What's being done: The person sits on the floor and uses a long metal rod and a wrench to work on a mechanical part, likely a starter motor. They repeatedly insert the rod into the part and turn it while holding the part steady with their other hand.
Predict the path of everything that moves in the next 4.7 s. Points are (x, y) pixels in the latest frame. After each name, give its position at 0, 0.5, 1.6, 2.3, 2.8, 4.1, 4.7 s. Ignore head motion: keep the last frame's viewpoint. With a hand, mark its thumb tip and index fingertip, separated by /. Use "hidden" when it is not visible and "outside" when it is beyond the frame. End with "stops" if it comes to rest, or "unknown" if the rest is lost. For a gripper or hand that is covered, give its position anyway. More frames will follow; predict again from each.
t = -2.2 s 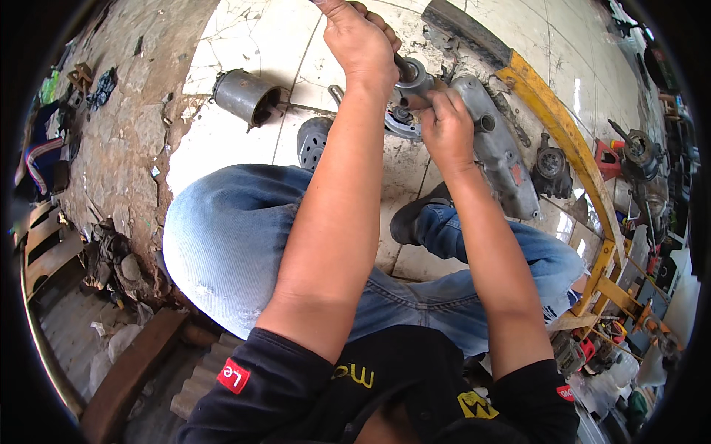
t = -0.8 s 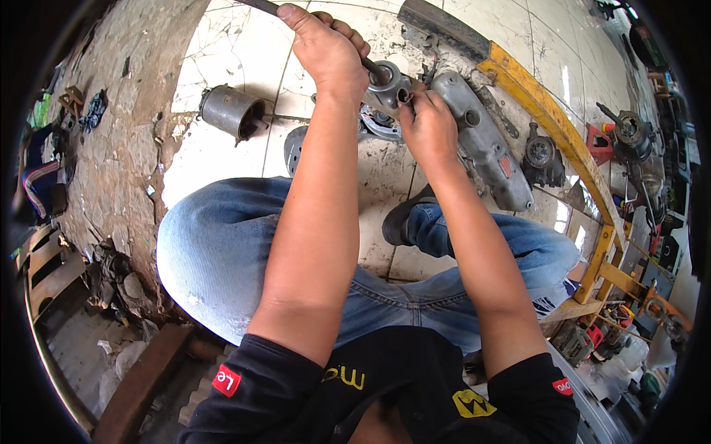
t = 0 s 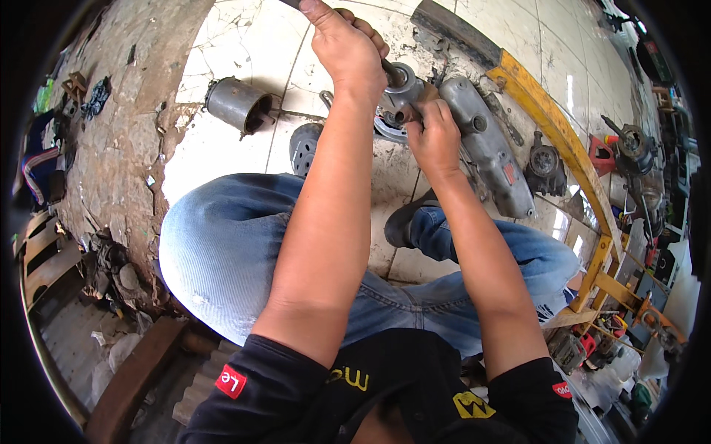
bent metal lever with gray housing: (347, 36) (344, 35) (345, 33) (347, 35) (344, 35) (345, 34) (333, 27)
flat reddish-brown hand tool: (409, 113) (412, 113) (438, 106) (429, 103) (436, 100) (423, 106) (455, 108)
right hand: (415, 120)/(418, 106) (414, 118)/(415, 106) (421, 104)/(413, 106) (413, 99)/(407, 106) (414, 99)/(407, 106) (414, 110)/(418, 101) (434, 115)/(433, 113)

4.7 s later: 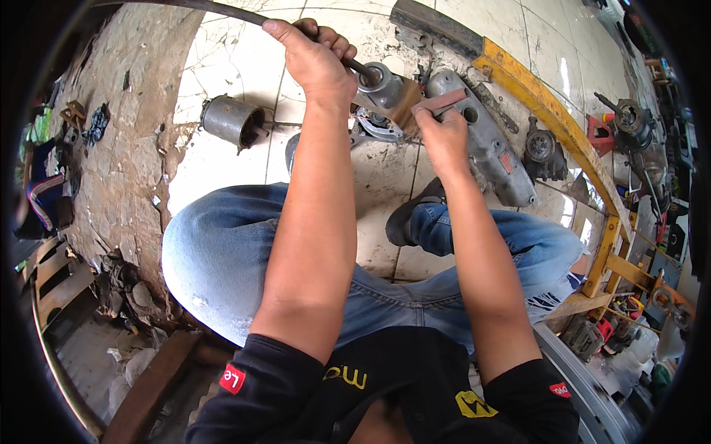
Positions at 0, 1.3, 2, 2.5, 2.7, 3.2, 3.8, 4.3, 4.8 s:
bent metal lever with gray housing: (306, 39) (307, 47) (307, 46) (311, 47) (312, 47) (312, 48) (315, 47) (317, 48) (315, 56)
flat reddish-brown hand tool: (440, 102) (427, 83) (420, 76) (416, 89) (409, 89) (414, 86) (427, 73) (401, 71) (398, 75)
left hand: (259, 28)/(316, 33) (260, 39)/(318, 43) (261, 39)/(317, 42) (265, 38)/(322, 42) (264, 39)/(322, 41) (266, 37)/(322, 42) (269, 36)/(326, 43) (271, 37)/(327, 42) (275, 42)/(324, 51)
right hand: (420, 111)/(419, 109) (406, 93)/(405, 98) (407, 89)/(412, 97) (406, 94)/(412, 89) (403, 92)/(407, 86) (405, 92)/(412, 89) (414, 84)/(421, 81) (406, 87)/(411, 85) (402, 83)/(408, 84)

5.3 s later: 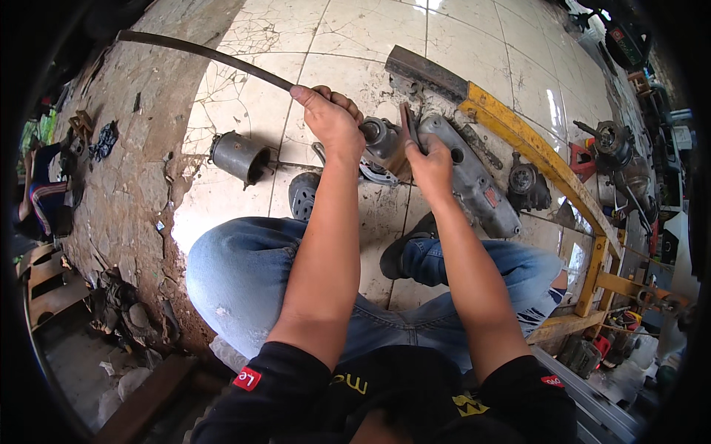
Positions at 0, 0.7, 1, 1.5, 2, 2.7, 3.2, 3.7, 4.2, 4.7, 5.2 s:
bent metal lever with gray housing: (319, 104) (321, 105) (320, 106) (322, 105) (365, 78) (348, 95) (341, 95) (348, 108) (362, 126) (357, 120) (325, 108)
flat reddish-brown hand tool: (409, 128) (409, 114) (409, 117) (407, 125) (449, 133) (440, 153) (426, 147) (417, 125) (416, 121) (419, 129) (410, 123)
left hand: (287, 91)/(330, 100) (286, 90)/(330, 98) (285, 91)/(330, 98) (286, 88)/(330, 98) (345, 52)/(376, 69) (315, 77)/(345, 80) (312, 81)/(346, 86) (350, 96)/(367, 99) (373, 90)/(382, 127) (370, 82)/(380, 119) (328, 76)/(344, 108)
right hand: (407, 143)/(410, 145) (407, 126)/(411, 130) (409, 129)/(414, 132) (411, 139)/(416, 142) (451, 149)/(451, 153) (443, 166)/(440, 169) (427, 154)/(422, 155) (420, 133)/(418, 134) (421, 133)/(417, 132) (418, 139)/(412, 140) (420, 136)/(418, 136)

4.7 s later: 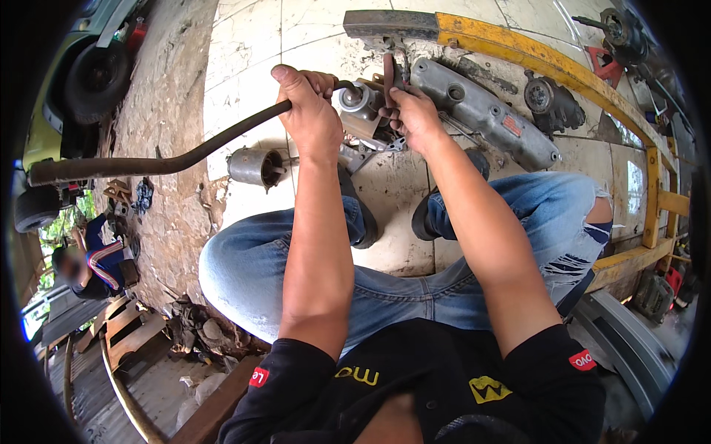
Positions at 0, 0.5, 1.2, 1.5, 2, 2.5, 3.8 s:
bent metal lever with gray housing: (283, 107) (265, 107) (264, 119) (268, 127) (265, 128) (264, 128) (267, 120)
flat reddish-brown hand tool: (390, 80) (376, 78) (392, 86) (374, 82) (370, 98) (372, 90) (381, 88)
left hand: (271, 71)/(312, 93) (251, 82)/(285, 98) (246, 97)/(279, 106) (251, 99)/(282, 116) (251, 103)/(279, 117) (250, 103)/(279, 117) (255, 94)/(283, 109)
right hand: (393, 90)/(388, 93) (390, 87)/(394, 87) (402, 96)/(405, 101) (379, 93)/(384, 87) (379, 101)/(376, 89) stops

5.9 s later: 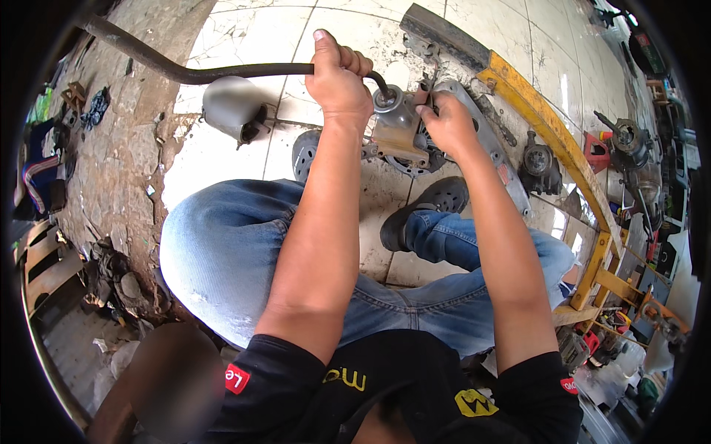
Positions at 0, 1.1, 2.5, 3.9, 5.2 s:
bent metal lever with gray housing: (311, 69) (317, 64) (272, 89) (278, 87) (277, 86)
flat reddish-brown hand tool: (424, 98) (419, 74) (423, 86) (413, 74) (426, 73)
left hand: (313, 32)/(334, 67) (322, 29)/(341, 63) (267, 58)/(295, 84) (273, 55)/(302, 83) (275, 52)/(303, 80)
right hand: (420, 105)/(422, 101) (414, 91)/(418, 106) (422, 103)/(428, 105) (415, 91)/(421, 93) (426, 92)/(431, 94)

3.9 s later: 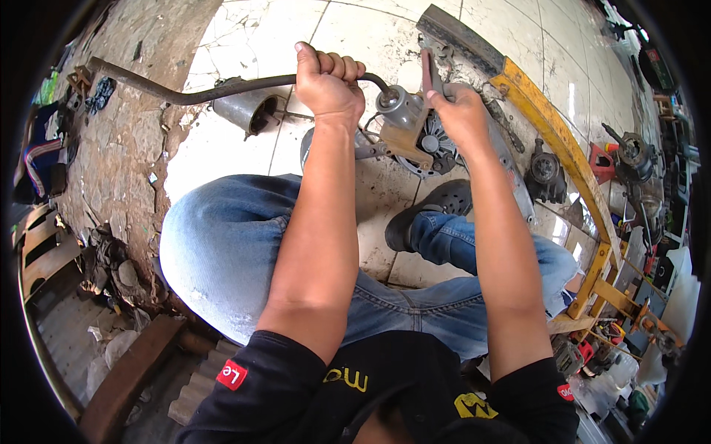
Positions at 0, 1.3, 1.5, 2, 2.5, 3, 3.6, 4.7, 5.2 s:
bent metal lever with gray housing: (295, 79) (295, 77) (299, 77) (298, 76) (300, 77) (313, 72) (312, 47) (342, 40) (342, 44)
flat reddish-brown hand tool: (430, 75) (443, 76) (447, 84) (443, 80) (441, 88) (492, 136) (461, 188) hidden hidden
thin silver metal rod: hidden hidden hidden hidden hidden (467, 165) (467, 165) (490, 149) (514, 140)
left hand: (292, 45)/(320, 76) (294, 42)/(321, 73) (298, 44)/(324, 76) (297, 44)/(324, 75) (298, 45)/(325, 76) (310, 34)/(339, 69) (314, 16)/(337, 56) (347, 11)/(366, 53) (349, 12)/(366, 54)
right hand: (431, 93)/(436, 96) (442, 95)/(446, 97) (440, 96)/(441, 104) (434, 99)/(445, 104) (438, 103)/(448, 105) (485, 148)/(488, 149) (470, 187)/(473, 185) (471, 134)/(462, 131) (483, 121)/(480, 120)

